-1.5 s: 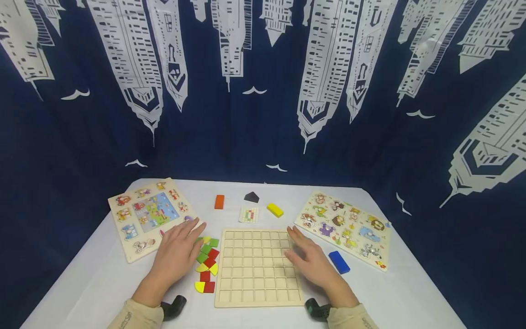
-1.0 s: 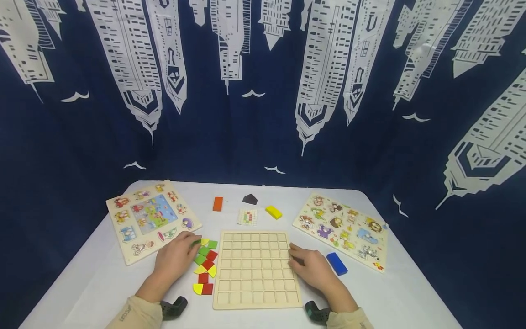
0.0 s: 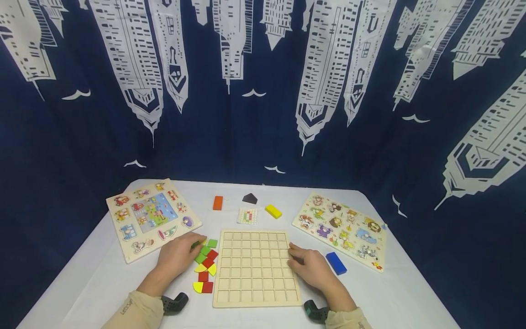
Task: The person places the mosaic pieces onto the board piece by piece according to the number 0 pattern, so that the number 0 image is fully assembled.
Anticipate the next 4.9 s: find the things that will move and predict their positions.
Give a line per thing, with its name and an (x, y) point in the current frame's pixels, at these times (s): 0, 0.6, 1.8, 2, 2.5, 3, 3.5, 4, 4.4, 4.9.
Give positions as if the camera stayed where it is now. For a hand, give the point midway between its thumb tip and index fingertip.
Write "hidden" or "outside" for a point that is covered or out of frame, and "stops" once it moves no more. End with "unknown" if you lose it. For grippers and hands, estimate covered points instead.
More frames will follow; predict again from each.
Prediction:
yellow quarter-circle tile: (205, 242) hidden (206, 243) (206, 244) (209, 247) (220, 246) (242, 241) (246, 246) stops
left hand: (209, 242) (210, 243) (211, 239) (211, 242) (216, 246) (228, 241) (249, 235) (256, 240) (256, 243) (228, 238)

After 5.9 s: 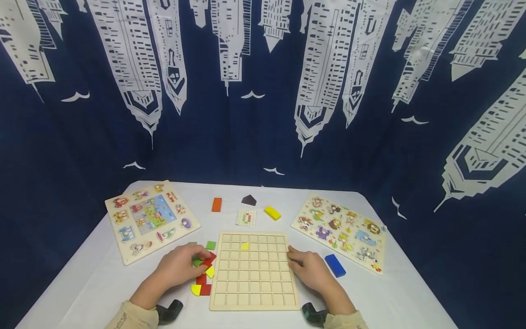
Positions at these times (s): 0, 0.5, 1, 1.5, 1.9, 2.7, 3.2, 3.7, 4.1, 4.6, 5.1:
red square tile: (208, 262) (207, 261) (206, 259) (205, 258) (219, 254) (256, 248) stops
left hand: (216, 264) (216, 263) (215, 260) (213, 259) (227, 255) (261, 249) (261, 248) (225, 237) (201, 243) (200, 246) (217, 267)

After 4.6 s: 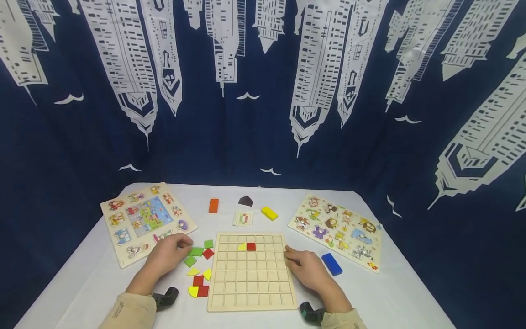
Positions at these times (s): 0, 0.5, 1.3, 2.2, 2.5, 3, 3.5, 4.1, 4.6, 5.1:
yellow quarter-circle tile: (208, 274) (208, 273) (206, 268) (207, 261) (221, 256) (256, 247) (263, 248) stops
left hand: (197, 247) (214, 268) (215, 269) (216, 262) (229, 258) (261, 250) (267, 250) (248, 241) (213, 242) (214, 245)

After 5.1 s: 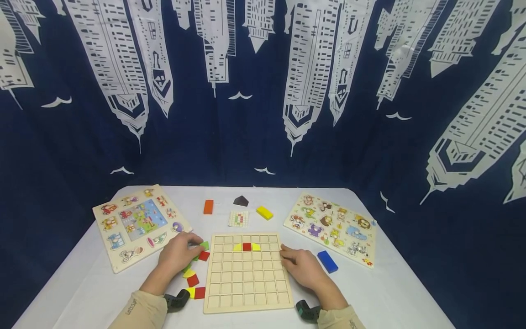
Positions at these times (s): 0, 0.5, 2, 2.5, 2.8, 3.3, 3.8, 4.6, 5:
green square tile: (205, 246) (205, 246) (238, 255) stops
green square tile: (185, 256) (185, 256) (185, 256) (185, 256) (185, 256) (186, 256) (187, 256) (185, 254) (200, 252)
left hand: (209, 246) (208, 244) (243, 251) (242, 252) (208, 239) (190, 255) (191, 255) (189, 251) (204, 250)

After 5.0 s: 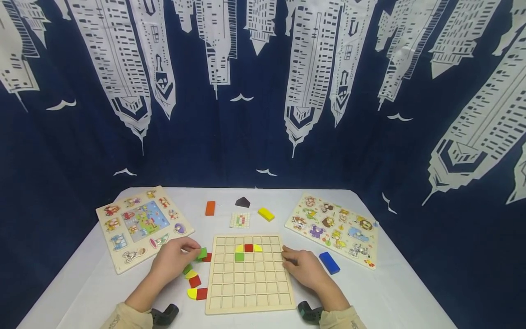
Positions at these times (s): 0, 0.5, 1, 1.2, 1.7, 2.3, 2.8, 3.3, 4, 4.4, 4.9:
green square tile: (202, 253) (227, 261) (239, 264) stops
green square tile: (196, 257) (196, 257) (196, 257) (196, 257) (196, 257) (196, 257) (198, 257) (198, 255) (214, 261) (237, 277) (240, 279)
left hand: (206, 251) (233, 257) (245, 260) (245, 262) (227, 251) (203, 253) (203, 255) (203, 255) (221, 260) (242, 278) (246, 282)

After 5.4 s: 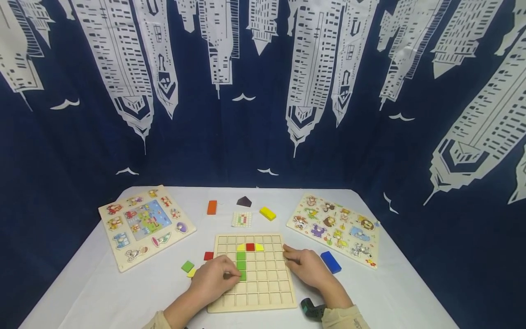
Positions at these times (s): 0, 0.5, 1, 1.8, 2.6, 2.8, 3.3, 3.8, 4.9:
green square tile: (187, 267) (188, 267) (189, 267) (198, 264) (199, 261) (199, 261) (199, 261) (199, 261) hidden
yellow quarter-circle tile: (192, 272) (192, 272) (192, 272) (192, 272) (192, 272) (197, 273) (194, 272) (191, 271) (223, 279)
left hand: (246, 279) (215, 257) (197, 273) (204, 271) (201, 274) (201, 275) (201, 273) (201, 273) (226, 275)

